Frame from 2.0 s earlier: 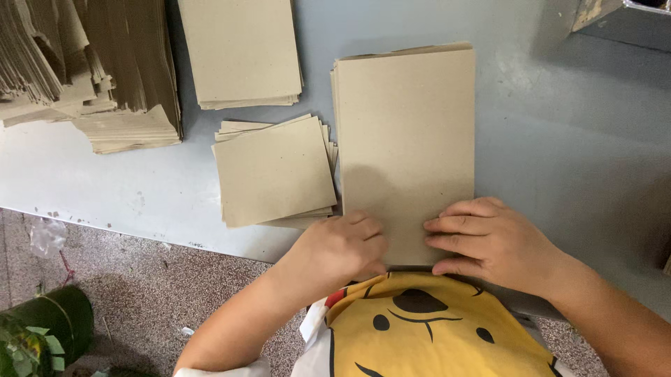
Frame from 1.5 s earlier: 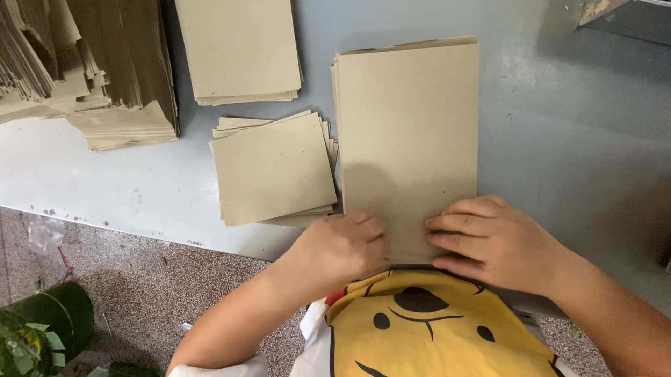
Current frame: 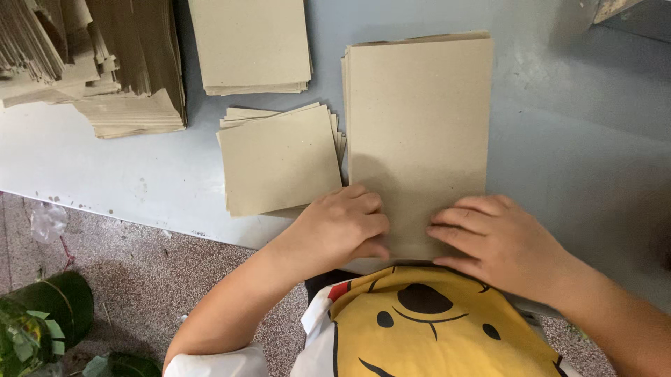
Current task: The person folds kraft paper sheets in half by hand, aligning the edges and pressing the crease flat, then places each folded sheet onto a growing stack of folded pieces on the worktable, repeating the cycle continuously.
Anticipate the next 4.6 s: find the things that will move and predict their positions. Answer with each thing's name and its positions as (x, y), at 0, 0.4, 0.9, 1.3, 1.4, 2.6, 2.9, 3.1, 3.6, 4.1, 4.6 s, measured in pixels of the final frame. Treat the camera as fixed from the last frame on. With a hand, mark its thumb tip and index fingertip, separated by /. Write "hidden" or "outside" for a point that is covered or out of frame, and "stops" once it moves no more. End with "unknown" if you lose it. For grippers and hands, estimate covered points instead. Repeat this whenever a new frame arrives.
kraft paper sheet: (418, 147) (420, 148) (420, 147) (420, 148) (421, 148) (420, 141) (418, 140) (419, 141) (421, 140) (420, 143) (418, 219)
left hand: (379, 259)/(376, 235) (370, 267)/(376, 237) (366, 263)/(379, 239) (370, 257)/(384, 240) (369, 258)/(383, 239) (409, 238)/(391, 214) (426, 237)/(396, 205) (426, 243)/(399, 201) (423, 258)/(404, 198) (376, 232)/(377, 215) (414, 266)/(404, 201)
right hand: (440, 267)/(431, 233) (447, 275)/(429, 231) (452, 267)/(436, 230) (453, 267)/(438, 228) (453, 266)/(437, 228) (426, 259)/(411, 215) (427, 248)/(412, 212) (427, 256)/(412, 215) (427, 258)/(412, 215) (407, 268)/(401, 226) (498, 209)/(484, 190)

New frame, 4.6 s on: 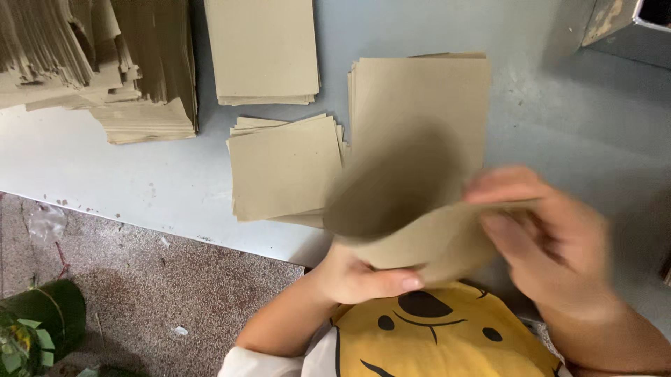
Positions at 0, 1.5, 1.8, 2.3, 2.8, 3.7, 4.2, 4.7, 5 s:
kraft paper sheet: (419, 225) (455, 287) (450, 290) (473, 257) (293, 173) (278, 159) stops
kraft paper sheet: (421, 110) (421, 110) (421, 110) (421, 110) (421, 110) (480, 232) (445, 179) (463, 244) (487, 264)
left hand: (415, 274)/(405, 210) (455, 277)/(455, 267) (429, 282)/(424, 281) (404, 261)/(422, 231) (301, 228)/(284, 205) (421, 248)/(426, 188) (416, 206)/(409, 180) (434, 242)/(435, 233) (426, 257)/(422, 254)
right hand: (496, 217)/(482, 200) (448, 257)/(472, 248) (461, 246)/(487, 245) (483, 282)/(510, 235) (428, 272)/(423, 227) (495, 219)/(531, 150) (464, 188)/(483, 158) (468, 215)/(508, 192) (528, 199)/(538, 193)

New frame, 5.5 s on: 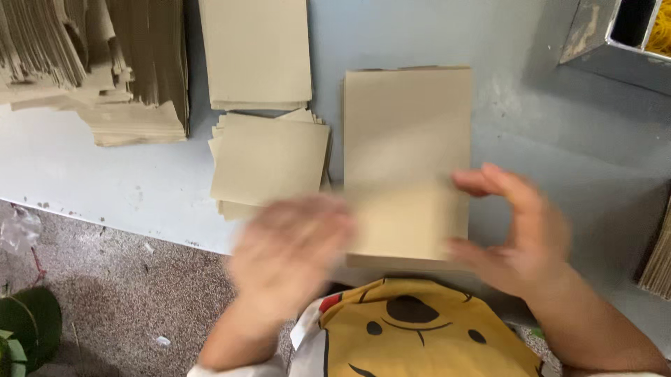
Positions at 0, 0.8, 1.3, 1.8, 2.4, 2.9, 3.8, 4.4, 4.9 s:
kraft paper sheet: (398, 222) (259, 169) stops
kraft paper sheet: (407, 136) (407, 136) (407, 136) (406, 167) (405, 167) (407, 163) (420, 225) (421, 228) (455, 264)
left hand: (339, 230)/(348, 214) (379, 275)/(378, 261) (365, 271)/(365, 253) (370, 279)/(376, 267) (365, 276)/(366, 268) (377, 220)/(335, 156) (405, 234)/(402, 211) (396, 223)/(391, 213) (402, 267)/(399, 267)
right hand: (446, 246)/(478, 193) (422, 270)/(408, 241) (429, 274)/(415, 250) (421, 275)/(413, 247) (425, 274)/(415, 247) (426, 245)/(417, 231) (431, 231)/(423, 195) (453, 204)/(454, 172) (507, 210)/(515, 208)

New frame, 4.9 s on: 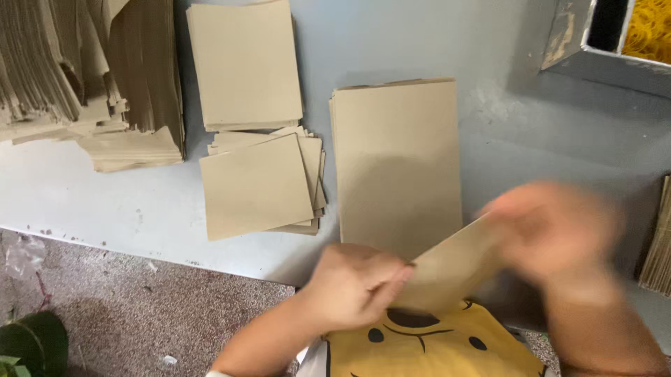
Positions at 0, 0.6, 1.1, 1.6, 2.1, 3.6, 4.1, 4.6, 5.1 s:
kraft paper sheet: (453, 270) (270, 187) (260, 187) (260, 187) (260, 187) (260, 187) (260, 187) hidden hidden
kraft paper sheet: (398, 173) (398, 173) (398, 173) (398, 173) (401, 178) (433, 284) (438, 268) (262, 187) (263, 189)
left hand: (402, 275)/(398, 275) (264, 221)/(262, 223) (371, 287)/(364, 261) (373, 279)/(372, 268) (376, 265)/(375, 247) (424, 281)/(418, 281) (393, 266)/(397, 240) (272, 231)/(271, 211) (378, 293)/(374, 263)
right hand: (502, 213)/(510, 211) (412, 264)/(418, 209) (411, 275)/(406, 257) (412, 281)/(404, 257) (412, 276)/(404, 257) (438, 254)/(462, 254) (470, 243)/(482, 242) (411, 277)/(403, 242) (421, 280)/(410, 246)

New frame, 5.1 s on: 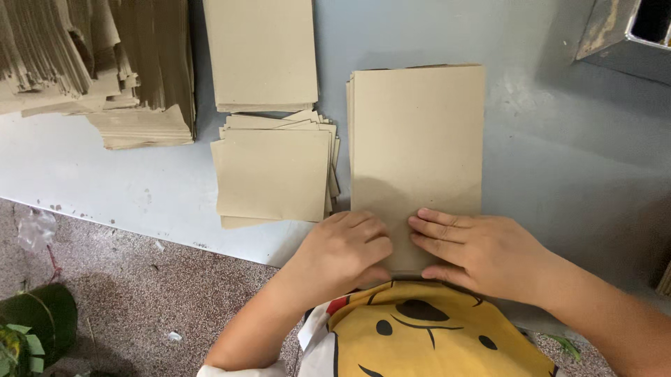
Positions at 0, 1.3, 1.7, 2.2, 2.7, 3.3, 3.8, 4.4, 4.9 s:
kraft paper sheet: (416, 168) (405, 187) (418, 198) (436, 210) (513, 197) (292, 159) (275, 176) stops
kraft paper sheet: hidden (414, 109) (414, 109) (414, 109) (414, 109) (414, 109) (414, 109) (417, 163) (417, 162)
left hand: (384, 285)/(382, 254) (397, 206)/(390, 179) (374, 191)/(373, 175) (402, 211)/(406, 215) (401, 267)/(399, 267) (295, 211)/(307, 193) (380, 276)/(382, 244) (380, 258)/(383, 249) (377, 270)/(380, 250)
right hand: (428, 274)/(419, 239) (462, 193)/(467, 148) (460, 194)/(455, 182) (471, 201)/(490, 159) (566, 166)/(583, 156) (419, 259)/(425, 213) (427, 265)/(425, 246) (424, 267)/(417, 242) (426, 267)/(419, 241)

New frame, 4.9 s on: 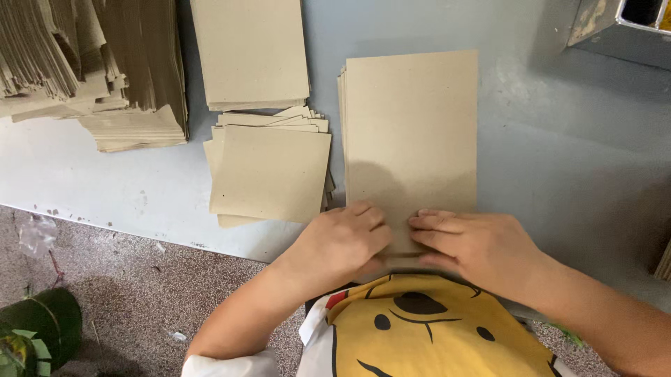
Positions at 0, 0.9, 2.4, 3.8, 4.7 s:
kraft paper sheet: (411, 155) (425, 201) (515, 195) (265, 171) (265, 171)
left hand: (375, 265)/(378, 245) (412, 226)/(400, 191) (399, 234)/(391, 201) (377, 257)/(374, 243) (374, 250)/(376, 241)
right hand: (424, 260)/(417, 234) (461, 198)/(472, 147) (578, 149)/(596, 146) (414, 260)/(409, 231) (414, 255)/(409, 231)

